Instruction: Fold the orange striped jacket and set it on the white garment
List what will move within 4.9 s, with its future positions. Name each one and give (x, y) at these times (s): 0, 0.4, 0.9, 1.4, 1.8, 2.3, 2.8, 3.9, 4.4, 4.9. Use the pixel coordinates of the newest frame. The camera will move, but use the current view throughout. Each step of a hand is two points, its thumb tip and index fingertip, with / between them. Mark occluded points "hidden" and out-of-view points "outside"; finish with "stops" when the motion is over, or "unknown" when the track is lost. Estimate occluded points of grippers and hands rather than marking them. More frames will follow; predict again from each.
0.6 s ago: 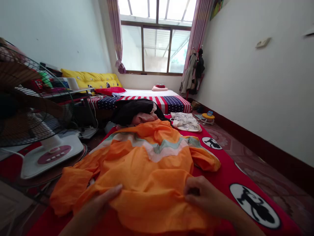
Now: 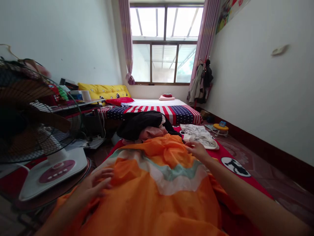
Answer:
orange striped jacket: (152, 184) (148, 184) (177, 168) (181, 177) (177, 173) (180, 185) (179, 177) (146, 194) (143, 191) (145, 189)
right hand: (185, 148)/(185, 145) (165, 152)/(166, 144) unknown

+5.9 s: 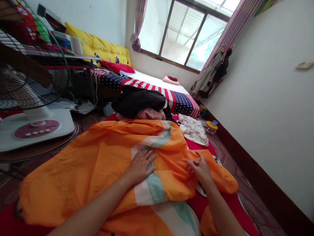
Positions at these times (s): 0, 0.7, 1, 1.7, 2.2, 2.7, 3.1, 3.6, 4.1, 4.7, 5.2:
orange striped jacket: (130, 169) (141, 162) (140, 163) (138, 168) (136, 175) (137, 175) (142, 174) (140, 164) (140, 167) (140, 171) (139, 171)
left hand: (154, 167)/(158, 154) (152, 136)/(152, 125) (136, 181)/(142, 175) (89, 198)/(104, 198) unknown
right hand: (188, 159)/(195, 152) (181, 148)/(189, 137) (187, 181)/(181, 176) (179, 173)/(174, 173) (187, 199)/(195, 211) (178, 176)/(177, 176) (173, 163)/(171, 165) (179, 153)/(177, 153) stops

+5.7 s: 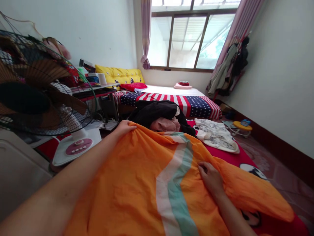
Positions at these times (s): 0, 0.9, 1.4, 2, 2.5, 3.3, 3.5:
orange striped jacket: (157, 184) (156, 174) (153, 175) (157, 184) (155, 189) (159, 187) (160, 189)
left hand: (138, 127)/(136, 128) (158, 159)/(161, 153) (147, 153)/(144, 142) (143, 151)/(142, 145) (131, 178)/(135, 163) outside/(67, 225) outside/(76, 212)
right hand: (200, 165)/(198, 164) (165, 133)/(162, 131) (176, 159)/(175, 150) (189, 161)/(189, 153) (183, 176)/(182, 164) outside (164, 228)/(163, 235)

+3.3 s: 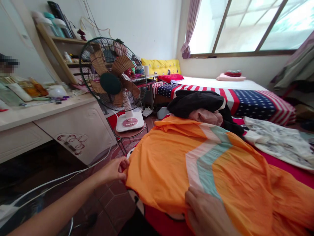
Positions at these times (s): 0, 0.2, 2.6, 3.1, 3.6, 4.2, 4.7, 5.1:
orange striped jacket: (196, 167) (197, 169) hidden (196, 174) (194, 167) (199, 159) (201, 158) (202, 160)
left hand: (126, 177)/(129, 166) (129, 174)/(133, 161) unknown
right hand: (193, 207)/(188, 209) (201, 195)/(200, 199) unknown

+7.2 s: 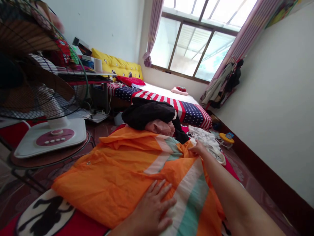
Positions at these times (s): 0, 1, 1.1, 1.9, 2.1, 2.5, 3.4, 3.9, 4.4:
orange striped jacket: (145, 176) (140, 181) (140, 181) (145, 182) (145, 182) (145, 183) (146, 184) (146, 185) (149, 186)
left hand: (170, 224)/(178, 202) (168, 220)/(179, 201) (168, 215)/(178, 199) (171, 166)/(170, 163) (173, 176)/(172, 173) (183, 176)/(182, 168) (181, 168)/(188, 158) (182, 190)/(189, 166) (171, 193)/(174, 174)
right hand: (190, 143)/(192, 141) (214, 175)/(214, 173) (215, 199)/(215, 193) (209, 234)/(210, 229) outside/(209, 222) (200, 188)/(204, 199) (214, 195)/(214, 182) (217, 203)/(216, 187) (215, 211)/(218, 189)

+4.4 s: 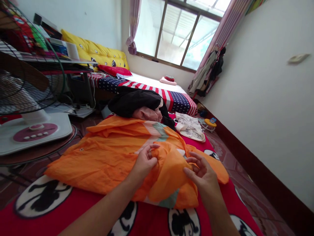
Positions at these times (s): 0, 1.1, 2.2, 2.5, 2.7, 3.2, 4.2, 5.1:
left hand: (157, 162)/(159, 149) (162, 188)/(165, 167) (152, 193)/(147, 194) (167, 172)/(170, 173) (168, 168)/(174, 155) (165, 175)/(167, 157) (159, 167)/(159, 157) (152, 150)/(156, 150)
right hand: (187, 166)/(191, 153) (188, 187)/(184, 170) (180, 201)/(174, 197) (179, 170)/(175, 165) (168, 155)/(173, 145) (161, 161)/(166, 152) (162, 162)/(162, 153) (162, 163)/(162, 153)

